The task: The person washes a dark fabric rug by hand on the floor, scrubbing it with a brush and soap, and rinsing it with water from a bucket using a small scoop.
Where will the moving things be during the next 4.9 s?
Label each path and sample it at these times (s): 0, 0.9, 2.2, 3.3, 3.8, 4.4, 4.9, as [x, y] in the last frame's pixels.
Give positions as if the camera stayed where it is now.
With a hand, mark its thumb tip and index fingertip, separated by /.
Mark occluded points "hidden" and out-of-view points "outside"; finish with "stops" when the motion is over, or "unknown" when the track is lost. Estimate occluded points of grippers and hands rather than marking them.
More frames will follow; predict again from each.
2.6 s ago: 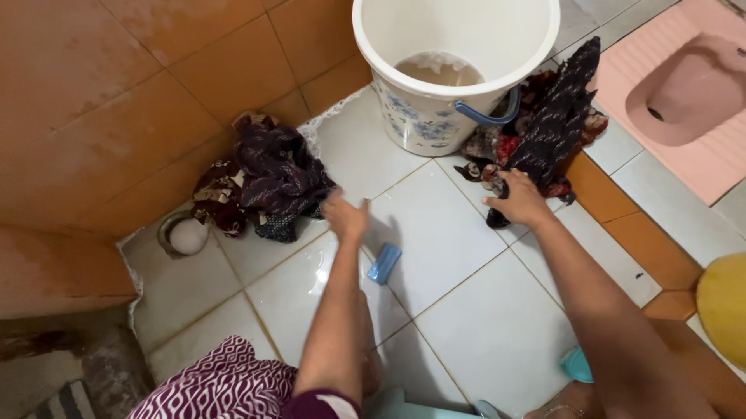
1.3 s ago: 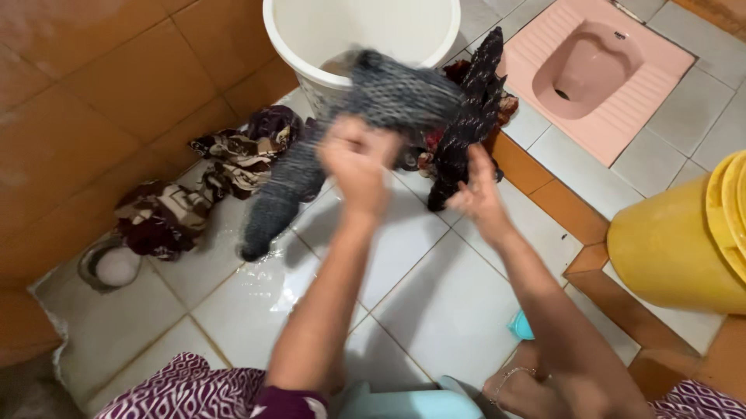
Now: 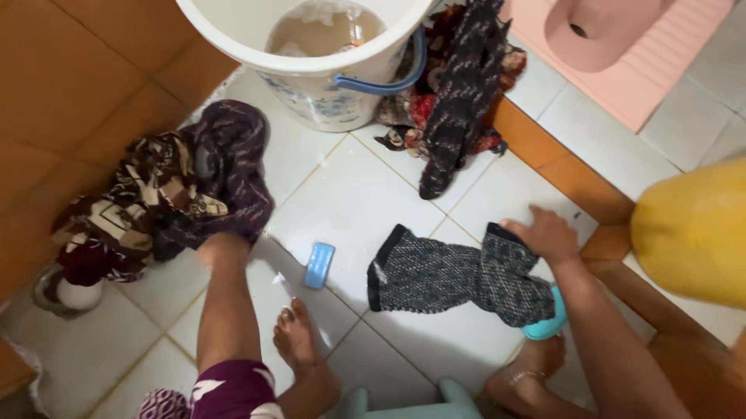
dark woven rug: [460, 275] [520, 261] [447, 195] [380, 250] [380, 250] [380, 250] [397, 242]
blue soap bar: [318, 265] [318, 265] [318, 265] [307, 248] [340, 248] [338, 240] [333, 233]
black dash-patterned garment: [462, 93] [462, 93] [462, 93] [462, 93] [463, 70] [472, 53] [472, 53]
left hand: [241, 245]/[231, 243] [346, 218]/[326, 220] [195, 161]/[197, 157] [319, 258]/[298, 240] [349, 255]/[329, 240] [349, 249]/[324, 230] [342, 241]/[321, 221]
right hand: [502, 224]/[533, 209] outside [629, 246]/[618, 239] [439, 206]/[437, 193] [445, 127]/[464, 110] [463, 163]/[467, 157] [546, 204]/[553, 210]

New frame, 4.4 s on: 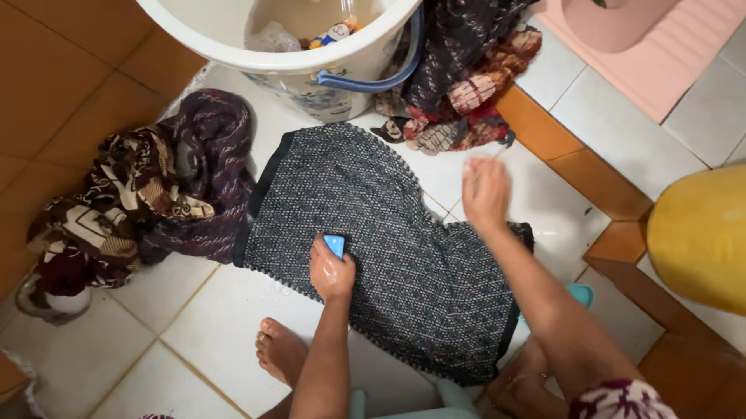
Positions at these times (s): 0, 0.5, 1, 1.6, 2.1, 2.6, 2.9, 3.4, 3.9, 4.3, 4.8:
dark woven rug: [375, 247] [397, 240] [398, 246] stops
blue soap bar: [333, 246] [328, 241] [334, 249] [406, 243] [420, 269] [425, 265] [423, 269] [412, 260] [414, 272] [419, 290] [405, 275]
left hand: [345, 253]/[319, 234] [338, 246]/[315, 226] [335, 261]/[322, 224] [413, 247]/[408, 232] [427, 265]/[423, 245] [429, 246]/[424, 231] [428, 247]/[423, 234] [423, 260]/[423, 253] [422, 258]/[417, 249] [414, 251]/[416, 261] [415, 264]/[405, 253]
right hand: [465, 166]/[470, 158] [555, 202]/[562, 209] [435, 365]/[418, 313] outside outside outside outside outside/[582, 418] outside outside outside

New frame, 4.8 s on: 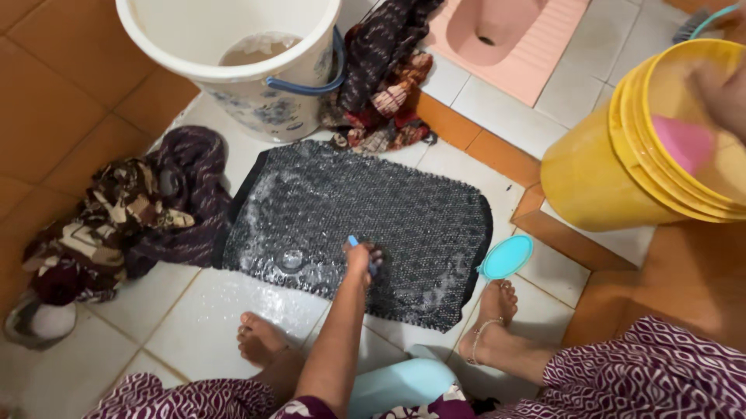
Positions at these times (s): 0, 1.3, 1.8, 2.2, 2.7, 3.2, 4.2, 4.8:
dark woven rug: [357, 233] [357, 233] [357, 233] [357, 233] [357, 233] [360, 223] [376, 240] [376, 240]
blue soap bar: [360, 251] [422, 252] [345, 203] [301, 199] [387, 227] [252, 237] [216, 268] [216, 268]
turquoise scrub brush: [507, 257] [507, 257] [507, 257] [507, 257] [507, 257] [507, 257] [443, 211] [412, 177]
left hand: [370, 245]/[361, 239] [402, 257]/[408, 240] [350, 212]/[337, 198] [311, 205]/[300, 206] [387, 243]/[390, 237] [258, 249]/[246, 229] [295, 236]/[297, 240] [333, 226]/[298, 213]
right hand: [658, 97]/[682, 55] [390, 300]/[411, 271] [393, 297]/[410, 265] [387, 292]/[406, 261] [393, 282]/[409, 244] [412, 279]/[423, 246] [437, 226]/[457, 187] [404, 189]/[418, 159]

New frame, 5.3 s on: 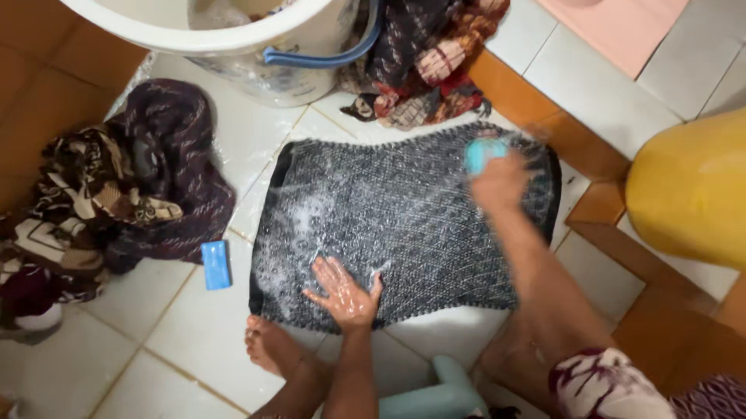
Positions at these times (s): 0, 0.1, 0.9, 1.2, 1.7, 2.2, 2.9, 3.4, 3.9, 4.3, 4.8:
dark woven rug: [399, 227] [399, 227] [399, 227] [406, 251] [425, 258] [426, 254] [428, 260] [439, 262] [407, 232] [428, 221] [434, 236]
turquoise scrub brush: [486, 157] [385, 247] [517, 206] [513, 222] [457, 165] [463, 170] [455, 174] [456, 180] [455, 174] [522, 230] [336, 269]
left hand: [377, 274]/[329, 258] [379, 277]/[328, 260] [379, 282]/[334, 264] [409, 324]/[375, 303] [356, 260]/[306, 204] [358, 287]/[295, 240] [361, 291]/[298, 244] [352, 279]/[318, 232] [365, 230]/[323, 210] [391, 234]/[364, 192] [354, 274]/[286, 278]
right hand: [441, 205]/[452, 191] [396, 264]/[388, 246] [494, 224]/[522, 183] [496, 241]/[520, 197] [441, 193]/[467, 149] [440, 175]/[451, 157] [439, 200]/[453, 166] [437, 204]/[455, 162] [442, 193]/[455, 158] [500, 248]/[526, 217] [357, 258]/[336, 250]

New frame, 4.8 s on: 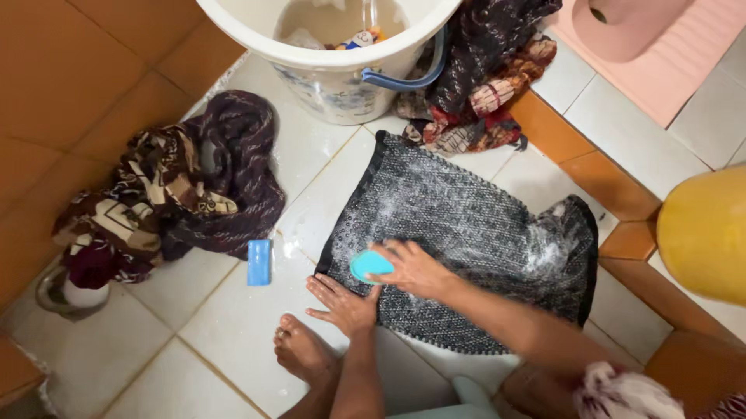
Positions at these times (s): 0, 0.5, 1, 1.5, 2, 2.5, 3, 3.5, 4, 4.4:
dark woven rug: [457, 250] [452, 245] [449, 249] [456, 251] [456, 247] [478, 275] [472, 271] [475, 269] stops
turquoise scrub brush: [373, 267] [441, 192] [480, 178] [440, 194] [452, 197] [515, 253] [420, 226] [442, 221] [476, 189] [414, 250]
left hand: [382, 277]/[316, 276] [385, 280]/[317, 272] [385, 284]/[313, 274] [389, 302]/[319, 270] [388, 300]/[317, 267] [409, 292]/[354, 260] [408, 300]/[346, 272] [410, 301]/[351, 268] stops
right hand: [390, 260]/[372, 250] [452, 210]/[431, 198] [472, 209]/[463, 181] [439, 227]/[438, 212] [457, 226]/[453, 198] [506, 272]/[527, 245] [435, 241]/[439, 213] [450, 248]/[440, 227] [475, 218]/[463, 198] [433, 267]/[412, 255]

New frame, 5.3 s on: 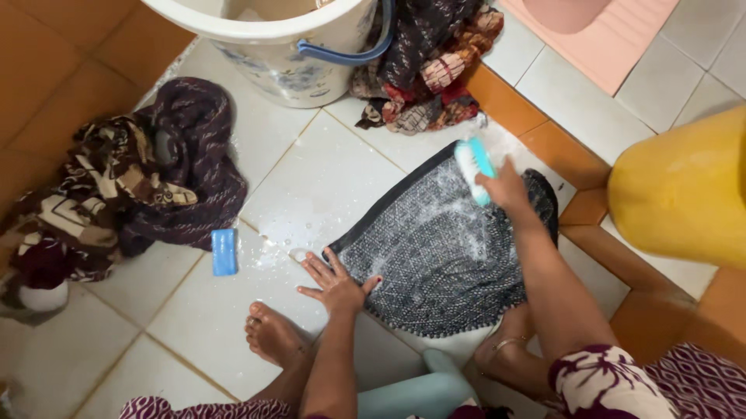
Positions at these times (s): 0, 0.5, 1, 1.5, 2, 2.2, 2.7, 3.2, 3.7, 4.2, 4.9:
dark woven rug: [443, 244] [447, 247] [400, 201] [405, 202] [399, 199] [395, 193] [379, 188] [373, 189] [376, 184] [375, 189] [373, 189]
turquoise scrub brush: [476, 170] [440, 180] [385, 170] [403, 234] [380, 265] [479, 181] [430, 228] [394, 221] [383, 286] [380, 269] [494, 204]
left hand: [383, 278]/[324, 247] [336, 225]/[332, 220] [375, 224]/[330, 200] [399, 275]/[341, 247] [385, 268]/[335, 236] [381, 251]/[328, 207] [323, 182]/[306, 150] [388, 288]/[340, 250] [386, 286]/[344, 243] [388, 294]/[342, 246] [394, 294]/[343, 247]
right hand: [480, 176]/[512, 153] [446, 193]/[453, 162] [393, 203]/[385, 156] [425, 250]/[411, 243] [412, 253]/[388, 247] [480, 206]/[478, 185] [432, 250]/[434, 219] [395, 247]/[401, 217] [415, 284]/[400, 261] [408, 278]/[391, 258] [476, 233]/[483, 202]

